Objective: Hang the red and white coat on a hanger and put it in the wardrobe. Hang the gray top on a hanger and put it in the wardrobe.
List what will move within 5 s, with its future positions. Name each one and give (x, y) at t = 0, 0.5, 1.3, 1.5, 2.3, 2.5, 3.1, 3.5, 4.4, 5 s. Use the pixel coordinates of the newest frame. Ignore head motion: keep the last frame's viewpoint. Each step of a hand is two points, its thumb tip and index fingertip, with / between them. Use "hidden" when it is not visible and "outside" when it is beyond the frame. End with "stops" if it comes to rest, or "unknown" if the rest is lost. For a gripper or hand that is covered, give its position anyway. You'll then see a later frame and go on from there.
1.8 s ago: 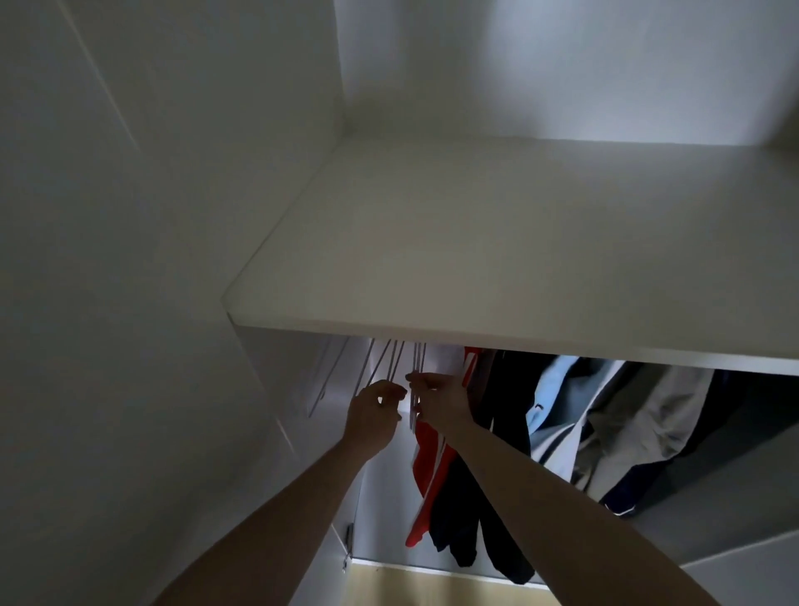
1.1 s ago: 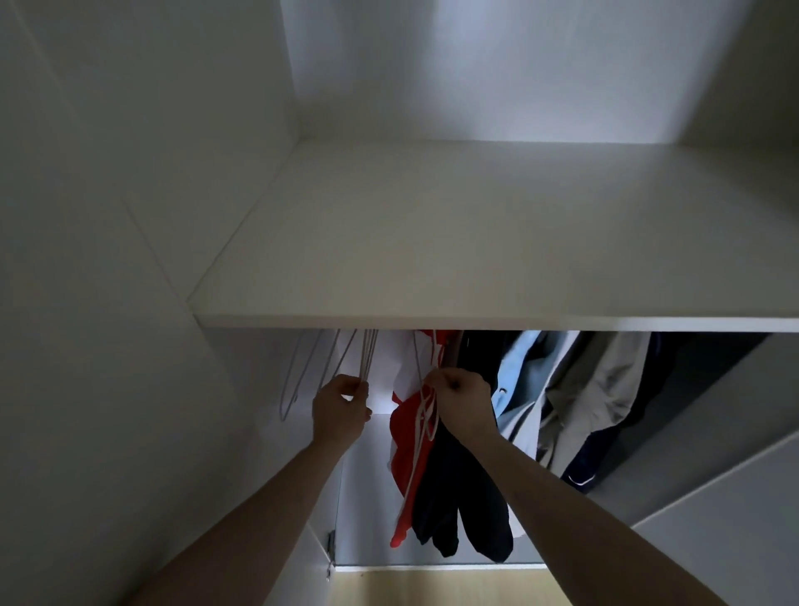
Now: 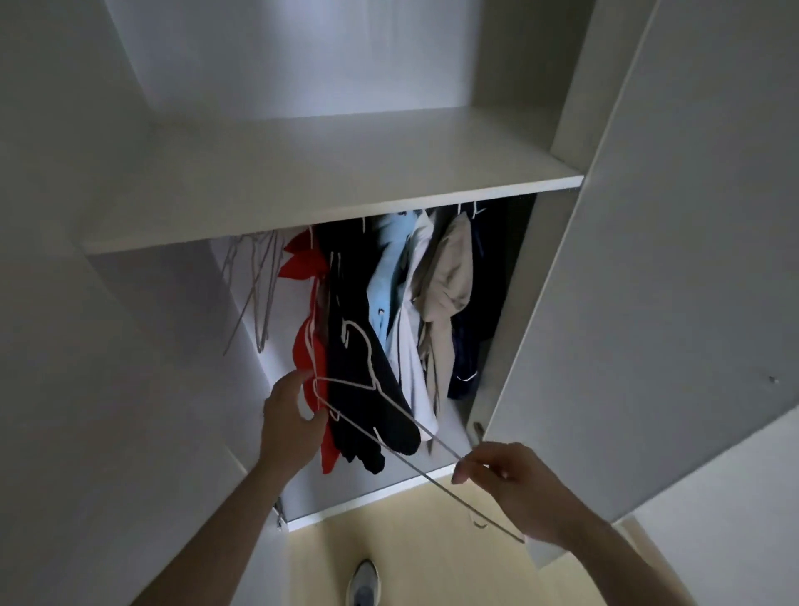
white wire hanger: (393, 431) (665, 593) hidden hidden hidden hidden hidden hidden hidden hidden
left hand: (326, 404)/(320, 373) (504, 488)/(502, 452) unknown
right hand: (465, 463)/(457, 484) outside unknown

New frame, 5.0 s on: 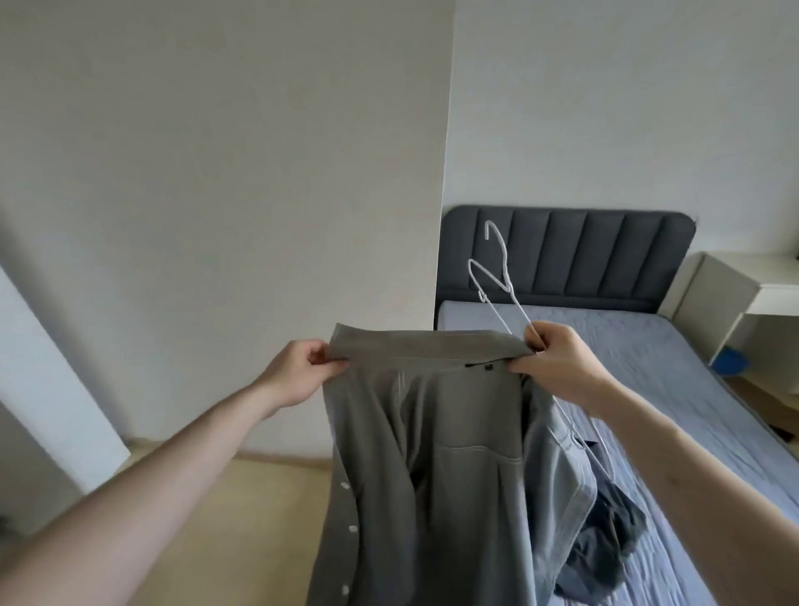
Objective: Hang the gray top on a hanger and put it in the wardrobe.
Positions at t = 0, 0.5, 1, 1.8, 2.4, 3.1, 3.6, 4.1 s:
white wire hanger: (531, 350) (493, 343) (427, 376) (340, 403) (336, 403) (334, 356) (332, 310) (298, 310)
gray button-up shirt: (443, 469) (390, 456) (286, 465) (228, 442) (248, 477) (276, 435) (241, 434) (250, 424)
left hand: (348, 363)/(336, 372) (336, 350)/(303, 360) (279, 318)/(265, 336) (231, 258)/(189, 288) (266, 322)/(209, 362) (253, 285)/(273, 254) (223, 228)/(223, 248) (166, 230)/(151, 244)
right hand: (513, 368)/(546, 351) (490, 364)/(517, 350) (470, 352)/(451, 364) (386, 378)/(370, 401) (373, 373)/(353, 390) (377, 332)/(368, 351) (436, 433)/(430, 434) (404, 398)/(400, 413)

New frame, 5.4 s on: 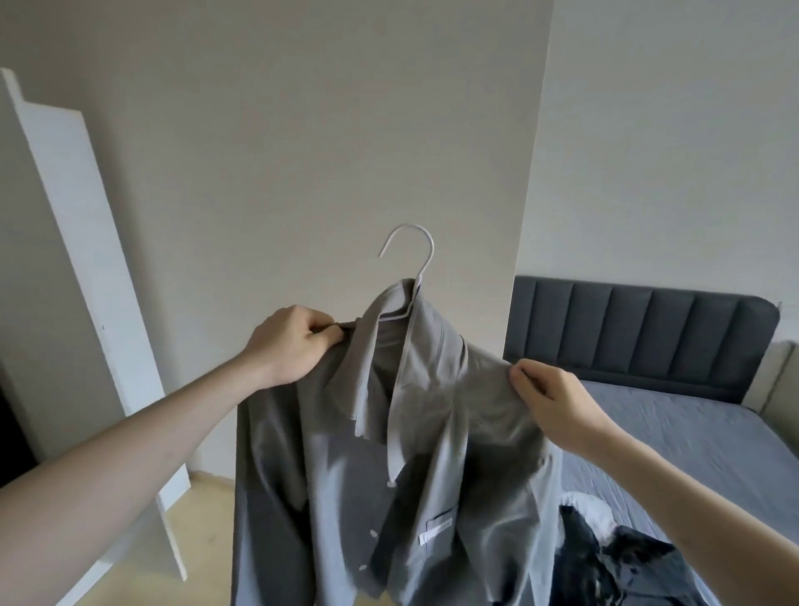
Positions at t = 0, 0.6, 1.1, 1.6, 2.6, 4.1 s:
white wire hanger: (402, 344) (339, 362) (166, 437) outside outside outside
gray button-up shirt: (399, 462) (369, 455) (257, 503) (30, 539) outside outside
left hand: (335, 328)/(315, 348) (308, 363)/(325, 348) (194, 417)/(164, 437) outside outside outside
right hand: (512, 370)/(523, 396) (443, 379)/(456, 404) (291, 423)/(315, 442) (100, 446)/(108, 471) outside outside

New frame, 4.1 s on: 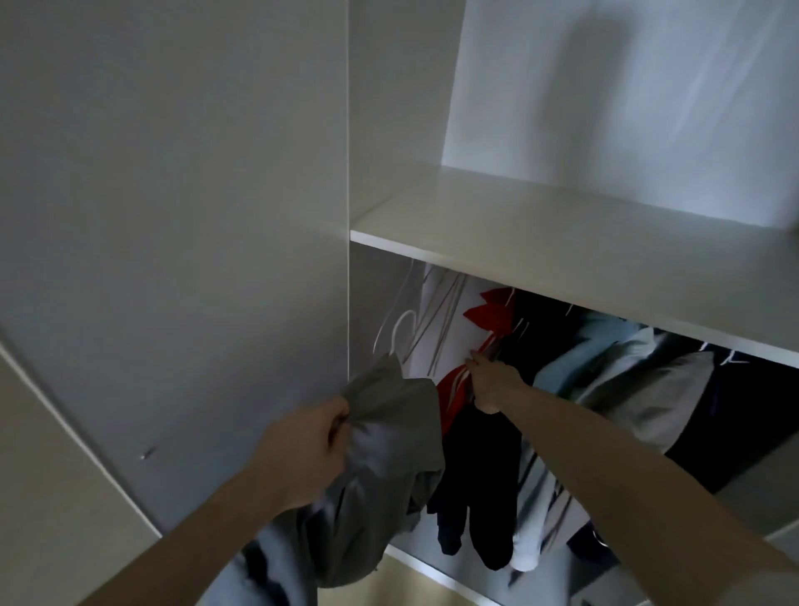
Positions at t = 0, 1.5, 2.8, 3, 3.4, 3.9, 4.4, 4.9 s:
gray button-up shirt: (362, 487) (449, 416) (447, 414) (449, 408) (450, 409) (426, 404) stops
white wire hanger: hidden hidden hidden hidden hidden (441, 320) (448, 339) (449, 335)
red and white coat: (464, 375) (508, 361) (499, 378) (499, 376) (503, 382) (482, 362) (468, 370) (468, 370)
bunch of empty wire hangers: (431, 322) (431, 322) (431, 322) (431, 322) (431, 322) (431, 322) (431, 322) (416, 313)
left hand: (350, 421)/(343, 426) (482, 319)/(482, 327) (483, 327)/(485, 337) (490, 305)/(495, 315) (499, 324)/(497, 335) (430, 338)/(427, 329) (444, 347)/(442, 358) (415, 343)/(421, 348)
right hand: (489, 398)/(471, 353) (527, 391)/(521, 388) (518, 394)/(505, 382) (516, 393)/(504, 381) (517, 396)/(504, 382) (482, 365)/(470, 360) (449, 350)/(447, 346) (452, 341)/(445, 343)

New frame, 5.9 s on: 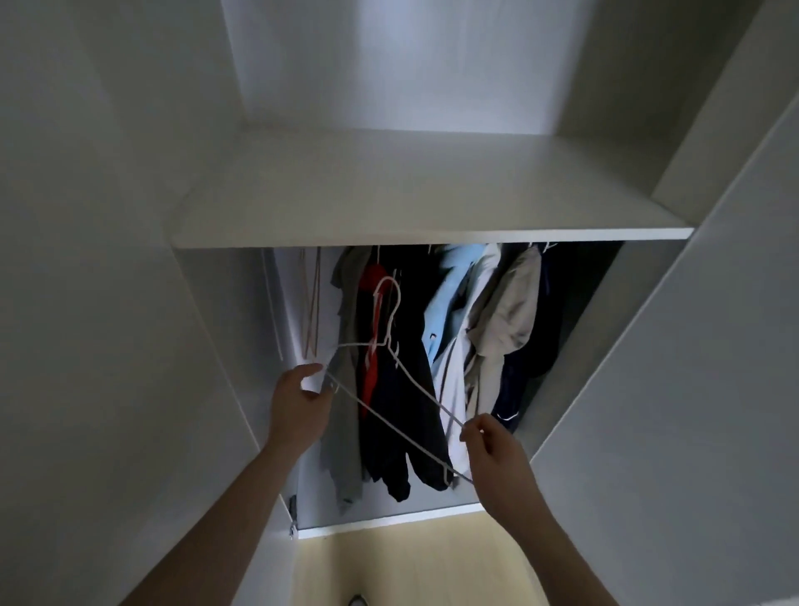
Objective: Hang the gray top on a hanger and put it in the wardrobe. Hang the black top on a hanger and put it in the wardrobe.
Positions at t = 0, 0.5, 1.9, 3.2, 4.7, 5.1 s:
white wire hanger: (391, 387) outside hidden hidden hidden hidden
left hand: (329, 389)/(322, 369) (431, 518)/(431, 524) unknown
right hand: (469, 425)/(463, 446) outside unknown

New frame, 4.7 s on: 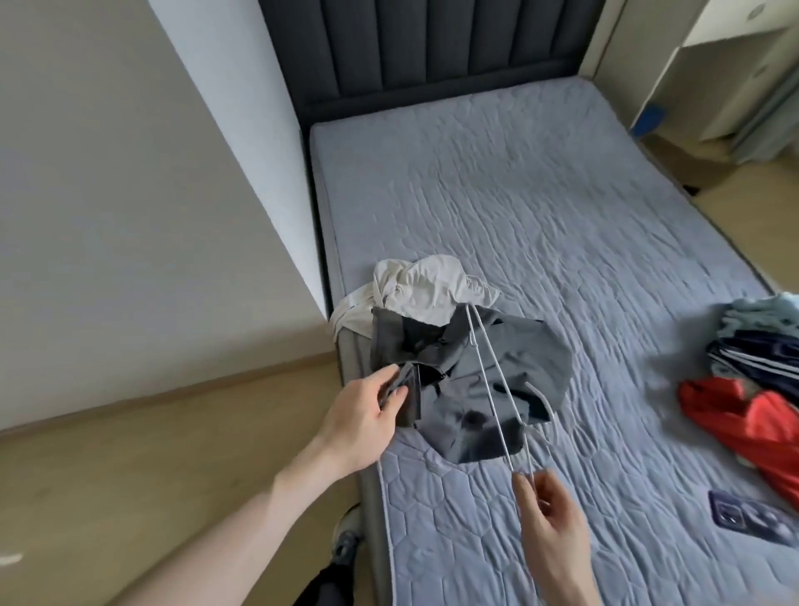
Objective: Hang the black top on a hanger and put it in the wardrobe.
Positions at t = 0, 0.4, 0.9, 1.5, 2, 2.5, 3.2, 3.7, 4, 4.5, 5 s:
white wire hanger: (509, 425) (530, 557) outside hidden hidden hidden hidden hidden hidden hidden hidden
black top: (474, 381) outside outside outside hidden outside outside outside outside outside outside
left hand: (404, 383)/(411, 377) outside unknown
right hand: (517, 477)/(536, 511) (519, 589)/outside outside unknown

